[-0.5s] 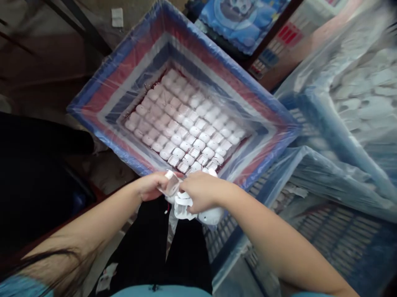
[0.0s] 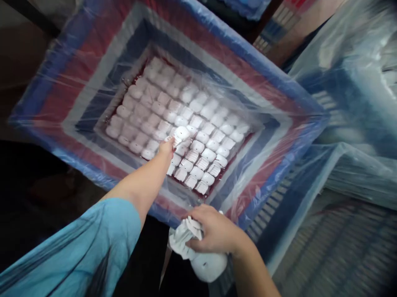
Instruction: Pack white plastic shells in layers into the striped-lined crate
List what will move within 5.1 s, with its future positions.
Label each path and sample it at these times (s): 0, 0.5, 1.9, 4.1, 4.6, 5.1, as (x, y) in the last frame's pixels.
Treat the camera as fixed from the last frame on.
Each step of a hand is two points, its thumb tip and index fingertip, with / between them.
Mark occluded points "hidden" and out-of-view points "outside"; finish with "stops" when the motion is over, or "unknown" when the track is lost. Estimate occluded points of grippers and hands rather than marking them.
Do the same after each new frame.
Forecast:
bunch of white plastic shells with wires: (198, 250) (196, 236) (202, 210) (161, 139) (169, 138) (169, 138)
right hand: (190, 247)/(185, 225) (186, 235)/(182, 215) (203, 228)/(200, 200) (164, 141)/(177, 139) (178, 202)/(179, 195) (179, 214)/(177, 210)

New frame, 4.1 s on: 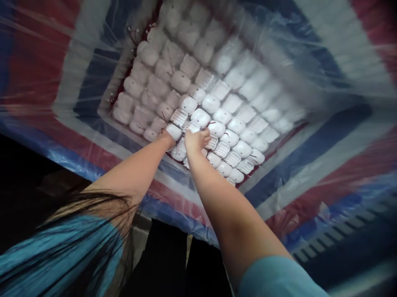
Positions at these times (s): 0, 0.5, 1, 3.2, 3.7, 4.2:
bunch of white plastic shells with wires: (186, 130) (195, 127) (195, 128) hidden hidden hidden
white plastic shell with wires: hidden hidden hidden hidden (369, 204) (370, 296)
right hand: (190, 132)/(205, 130) (216, 219)/(216, 208) (216, 231)/(212, 224) unknown

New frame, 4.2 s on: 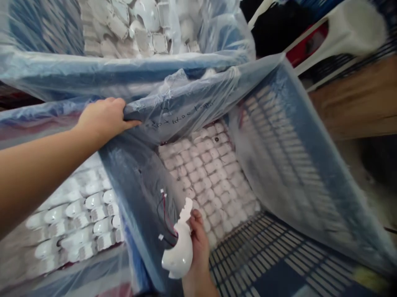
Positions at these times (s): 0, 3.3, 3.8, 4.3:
white plastic shell with wires: (179, 246) hidden (61, 253) (68, 244)
left hand: (144, 120)/(122, 113) (80, 239)/(80, 239) (69, 249)/(70, 240) (75, 242)/(73, 243)
right hand: (189, 218)/(192, 214) (136, 217)/(147, 191) (137, 217)/(146, 191) (135, 218)/(144, 192)

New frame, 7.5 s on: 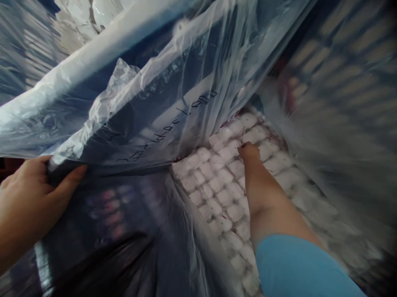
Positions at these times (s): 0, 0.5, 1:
small round black speaker with wires: hidden (230, 207) outside
right hand: (240, 149)/(243, 147) (236, 206)/(235, 207) outside

